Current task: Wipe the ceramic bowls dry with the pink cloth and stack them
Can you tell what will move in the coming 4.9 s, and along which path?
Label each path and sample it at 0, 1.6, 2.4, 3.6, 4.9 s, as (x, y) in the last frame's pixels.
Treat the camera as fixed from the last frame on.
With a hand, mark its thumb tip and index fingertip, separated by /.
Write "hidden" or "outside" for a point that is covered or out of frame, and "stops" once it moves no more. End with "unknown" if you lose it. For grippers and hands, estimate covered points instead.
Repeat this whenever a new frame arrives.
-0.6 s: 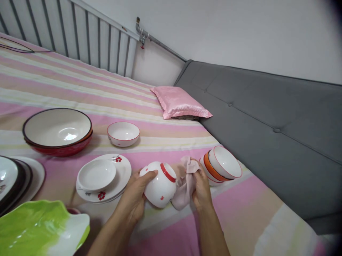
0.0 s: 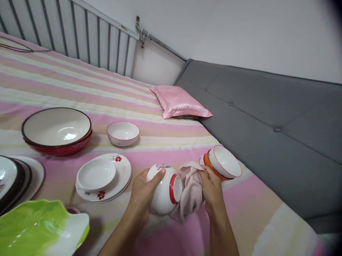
white floral bowl with red foot: (164, 190) (163, 198) (162, 195) hidden (166, 182)
pink cloth: (190, 191) (168, 185) (167, 184) (191, 183) hidden
left hand: (166, 167)/(163, 169) (159, 165)/(171, 172) (156, 163)/(166, 169) (161, 168)/(176, 172) (148, 164)/(156, 163)
right hand: (198, 168)/(195, 170) (170, 187)/(168, 195) (162, 185)/(157, 171) (164, 186)/(155, 169) (184, 164)/(177, 158)

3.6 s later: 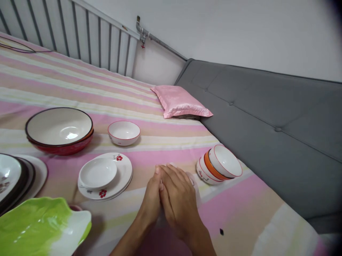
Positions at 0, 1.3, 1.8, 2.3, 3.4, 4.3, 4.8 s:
white floral bowl with red foot: hidden (167, 181) (171, 177) (178, 176) (159, 163) (170, 175) (168, 191)
pink cloth: (191, 182) hidden hidden (187, 201) (176, 178) (188, 178) (182, 172)
left hand: (162, 167)/(176, 171) (149, 163)/(157, 162) (153, 166)/(164, 160) (167, 171)/(176, 159) (146, 172)/(161, 161) (155, 164)/(162, 159) (162, 166)/(167, 165)
right hand: (164, 185)/(155, 168) (185, 163)/(178, 157) (191, 164)/(185, 157) (194, 161)/(187, 157) (160, 184)/(157, 161) (192, 164)/(186, 156) (185, 166)/(175, 162)

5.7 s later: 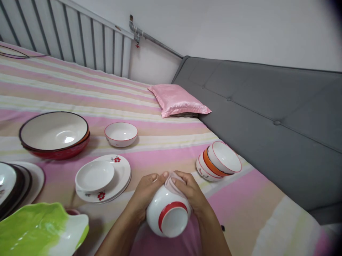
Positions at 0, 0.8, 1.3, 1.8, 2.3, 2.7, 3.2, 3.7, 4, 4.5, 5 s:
white floral bowl with red foot: (168, 210) (168, 190) (166, 202) (166, 193) (161, 198) (167, 191) (166, 197) (172, 192) (168, 196) stops
pink cloth: (175, 183) (186, 178) (171, 182) (177, 178) (165, 182) (180, 179) (174, 179) (184, 177) (178, 179) stops
left hand: (168, 171)/(163, 185) (152, 166)/(154, 179) (160, 171)/(154, 194) (156, 167)/(146, 187) (157, 169)/(147, 188) (153, 167)/(154, 184) (154, 167)/(150, 191) (156, 168)/(157, 187) (152, 167)/(149, 190) (157, 170)/(159, 189) (156, 170)/(153, 193)
right hand: (170, 179)/(167, 182) (185, 167)/(179, 171) (168, 178)/(174, 191) (178, 167)/(177, 179) (163, 182)/(170, 190) (176, 173)/(181, 182) (170, 178)/(178, 190) (183, 170)/(188, 183) (177, 172)/(182, 186) (177, 173)/(185, 186) (175, 174)/(182, 187)

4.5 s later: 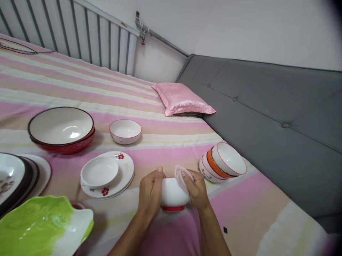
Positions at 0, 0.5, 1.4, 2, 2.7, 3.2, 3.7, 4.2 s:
white floral bowl with red foot: (174, 193) (172, 195) (170, 189) (170, 204) (174, 192) (175, 201) (177, 191) (173, 197)
pink cloth: (182, 178) (180, 177) (188, 173) (174, 181) (191, 173) (177, 181) (192, 175) (183, 178)
left hand: (161, 168)/(163, 187) (160, 168)/(156, 191) (154, 161)/(154, 179) (168, 170)/(163, 194) (157, 163)/(155, 186) (170, 174)/(168, 195) (162, 166)/(161, 187) (160, 165)/(156, 190)
right hand: (181, 172)/(189, 185) (179, 173)/(185, 187) (185, 162)/(179, 168) (171, 176)/(174, 191) (190, 165)/(185, 170) (175, 175)/(178, 190) (192, 165)/(193, 179) (184, 170)/(187, 185)

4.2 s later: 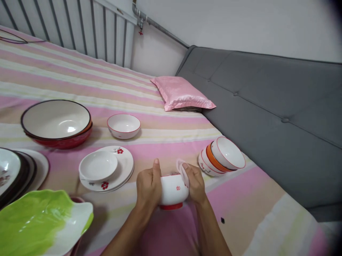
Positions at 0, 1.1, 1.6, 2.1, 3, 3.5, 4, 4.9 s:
white floral bowl with red foot: (173, 191) (171, 178) (174, 189) (174, 187) (175, 192) (172, 183) (167, 173) (174, 173)
pink cloth: (182, 171) (175, 174) (175, 181) (174, 177) (172, 185) (176, 179) (175, 179) (188, 170)
left hand: (159, 159)/(155, 184) (188, 191)/(178, 200) (163, 168)/(164, 176) (167, 166)/(167, 163) (170, 176)/(171, 172) (166, 176)/(168, 165) (162, 176)/(159, 158) (173, 186)/(175, 160)
right hand: (183, 164)/(186, 179) (201, 154)/(182, 151) (176, 183)/(178, 173) (180, 172)/(178, 171) (175, 168)/(170, 160) (182, 163)/(177, 160) (172, 167)/(170, 163) (190, 173)/(180, 158)

